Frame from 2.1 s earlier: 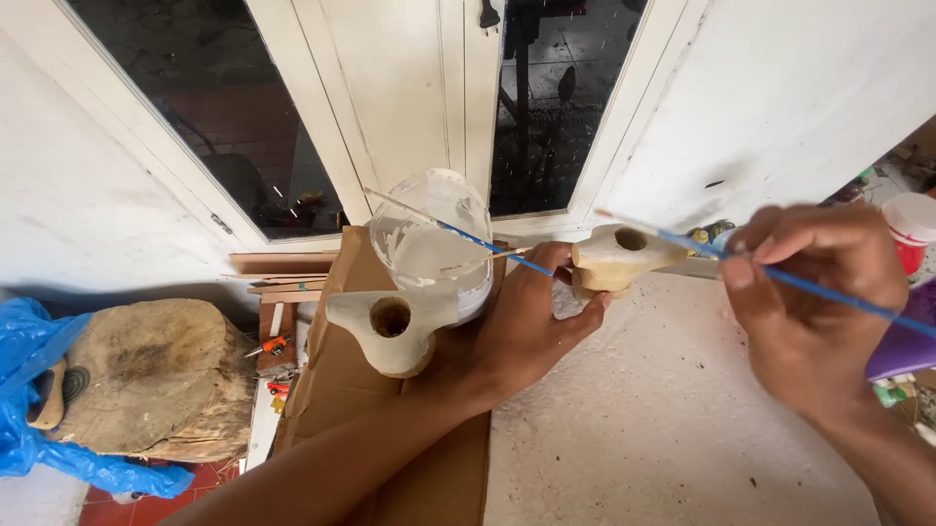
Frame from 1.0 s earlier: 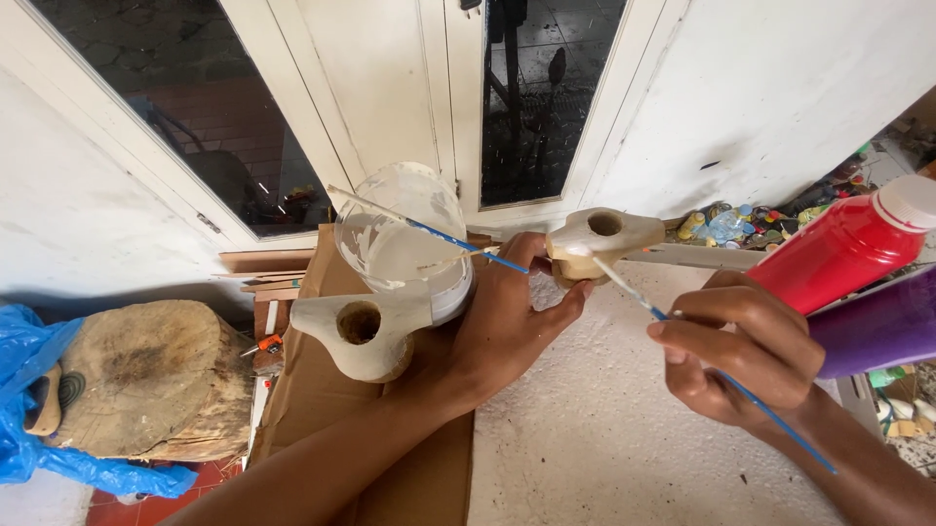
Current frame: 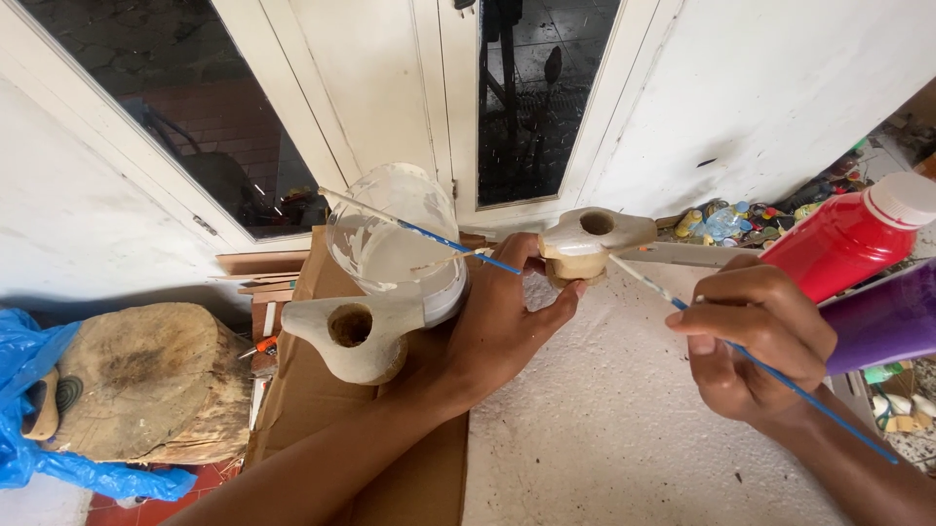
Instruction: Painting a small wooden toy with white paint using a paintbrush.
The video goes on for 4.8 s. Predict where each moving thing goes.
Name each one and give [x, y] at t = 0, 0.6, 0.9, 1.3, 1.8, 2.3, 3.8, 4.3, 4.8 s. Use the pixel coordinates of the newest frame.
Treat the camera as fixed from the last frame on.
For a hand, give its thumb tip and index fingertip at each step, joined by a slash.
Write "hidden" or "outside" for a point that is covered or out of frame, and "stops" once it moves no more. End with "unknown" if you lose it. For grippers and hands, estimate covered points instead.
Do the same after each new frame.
thin blue paintbrush: [746, 355] [748, 347] [789, 324] [802, 315] [791, 334] [700, 339] [784, 332] [797, 330] [716, 332]
right hand: [707, 328]/[674, 319] [701, 315]/[691, 312] [755, 290]/[736, 295] [768, 279]/[753, 287] [746, 292]/[735, 307] [660, 319]/[652, 307] [739, 303]/[723, 296] [757, 289]/[748, 303] [670, 308]/[661, 300]

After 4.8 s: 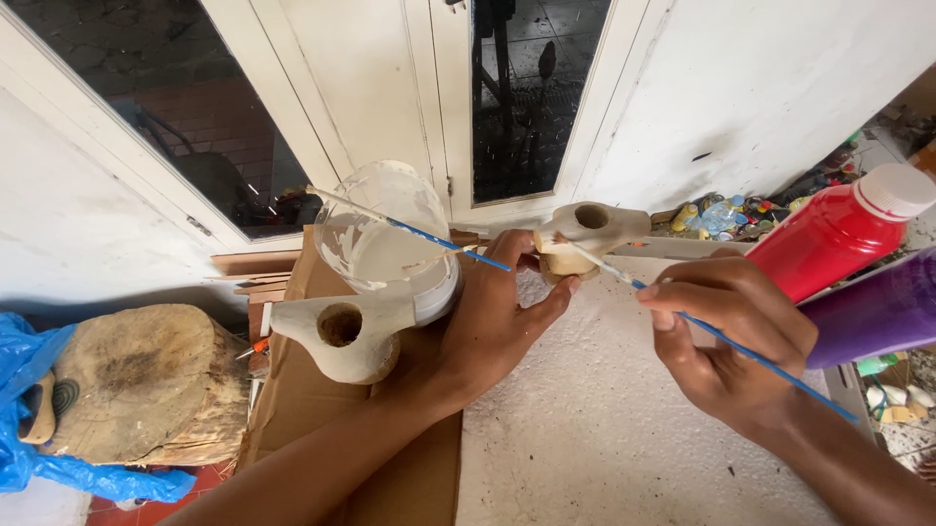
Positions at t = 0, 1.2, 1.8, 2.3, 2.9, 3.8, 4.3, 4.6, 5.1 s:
thin blue paintbrush: [706, 327] [800, 309] [709, 341] [699, 342] [695, 346] [685, 342] [678, 340] [697, 346] [754, 354]
right hand: [661, 304]/[651, 296] [765, 286]/[748, 282] [661, 316]/[653, 304] [656, 320]/[647, 307] [660, 331]/[637, 316] [655, 335]/[631, 317] [648, 337]/[624, 321] [664, 305]/[640, 319] [709, 296]/[687, 318]

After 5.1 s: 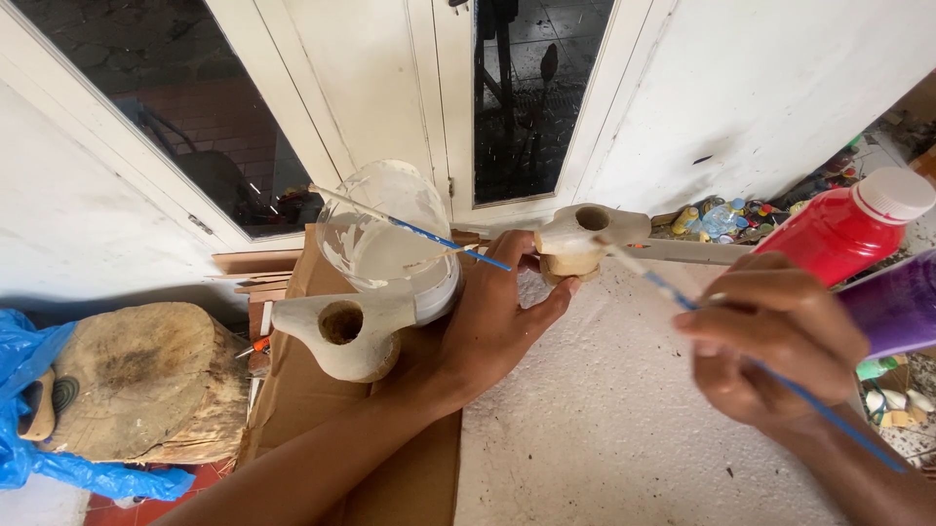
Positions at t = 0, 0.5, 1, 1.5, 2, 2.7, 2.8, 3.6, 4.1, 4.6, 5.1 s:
thin blue paintbrush: [752, 355] [792, 341] [800, 328] [792, 315] [795, 312] [799, 317] [793, 316] [748, 248] [422, 140] [395, 181] [412, 190]
small wooden toy with a hole: [588, 237] [586, 238] [586, 239] [588, 239] [586, 239] [587, 240] [586, 239] [591, 237] [571, 260] [567, 266] [568, 272]
right hand: [708, 297]/[685, 319] [739, 284]/[718, 290] [762, 312]/[733, 292] [750, 273]/[722, 286] [765, 282]/[734, 290] [771, 282]/[741, 297] [744, 273]/[724, 287] [727, 239]/[736, 216] [400, 166]/[395, 158] [386, 188]/[410, 189] [403, 201]/[418, 196]

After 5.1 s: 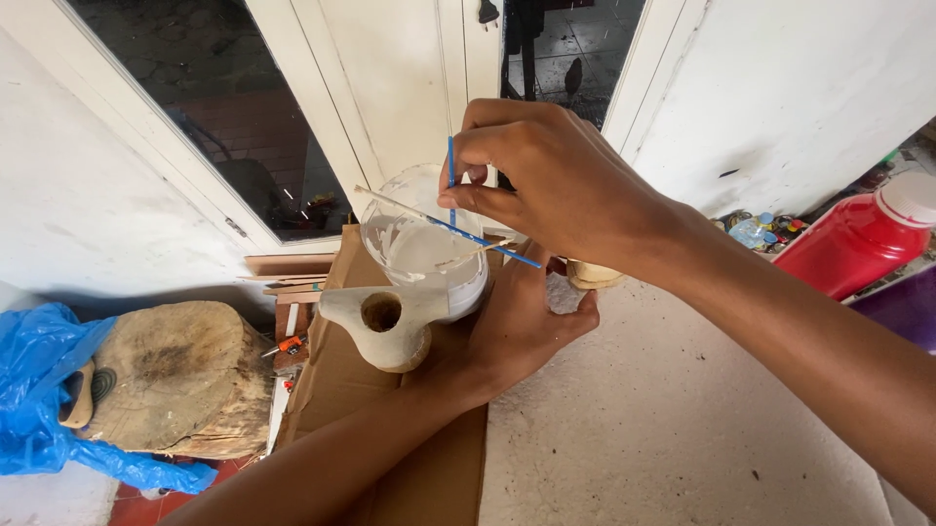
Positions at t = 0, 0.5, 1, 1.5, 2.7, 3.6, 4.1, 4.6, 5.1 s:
thin blue paintbrush: [452, 190] [462, 195] [615, 115] [607, 149] [666, 194] [787, 320] [759, 326] [742, 327] [744, 346]
small wooden toy with a hole: [595, 273] [596, 276] [610, 246] [608, 247] [605, 245] [609, 237] stops
right hand: [443, 200]/[457, 195] [452, 206]/[463, 199] [624, 97]/[635, 108] [625, 133]/[630, 147] [634, 197]/[648, 181] [714, 298]/[749, 302] [712, 310]/[743, 308] [700, 313]/[698, 305] [701, 318]/[692, 319]

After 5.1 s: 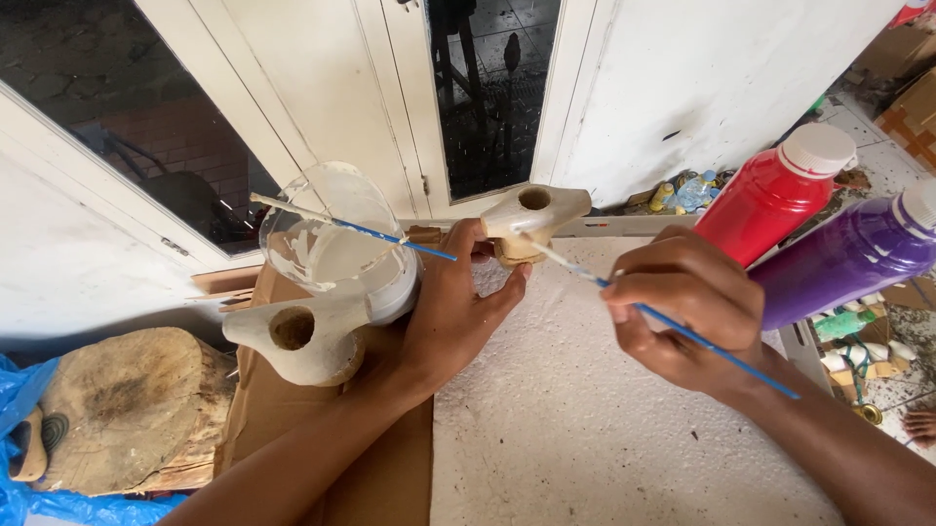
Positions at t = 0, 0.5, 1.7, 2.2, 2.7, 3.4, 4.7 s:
thin blue paintbrush: [658, 316] [693, 316] [732, 297] [703, 317] [618, 320] [641, 318] [636, 320]
right hand: [617, 292]/[608, 295] [651, 283]/[640, 293] [683, 246]/[670, 261] [659, 273]/[645, 288] [581, 312]/[571, 295] [599, 300]/[591, 295] [597, 304]/[588, 299]

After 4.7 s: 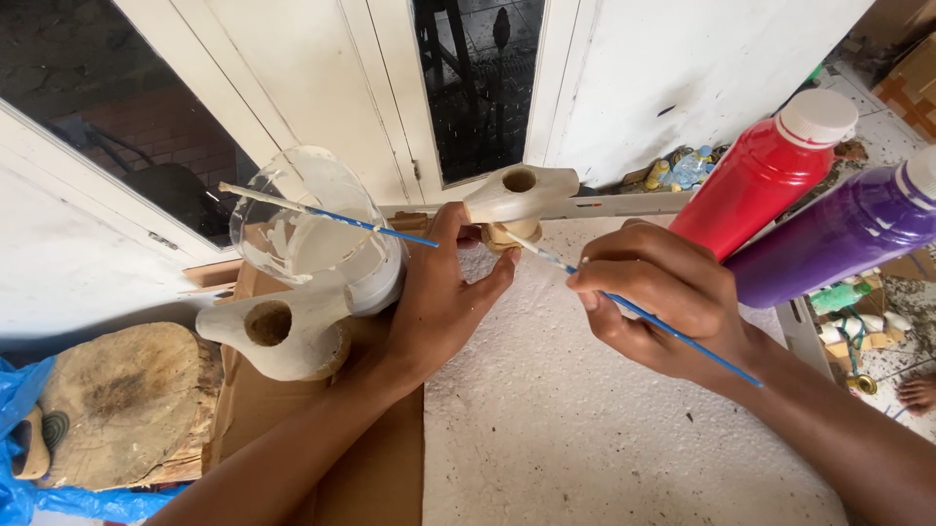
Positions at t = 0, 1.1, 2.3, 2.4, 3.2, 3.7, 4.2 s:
thin blue paintbrush: [626, 304] [690, 305] [683, 286] [698, 295] [694, 284] [705, 277] [700, 283]
right hand: [584, 289]/[576, 284] [648, 264]/[629, 281] [645, 243]/[626, 254] [656, 249]/[637, 260] [653, 238]/[635, 250] [672, 233]/[650, 244] [667, 248]/[640, 250]

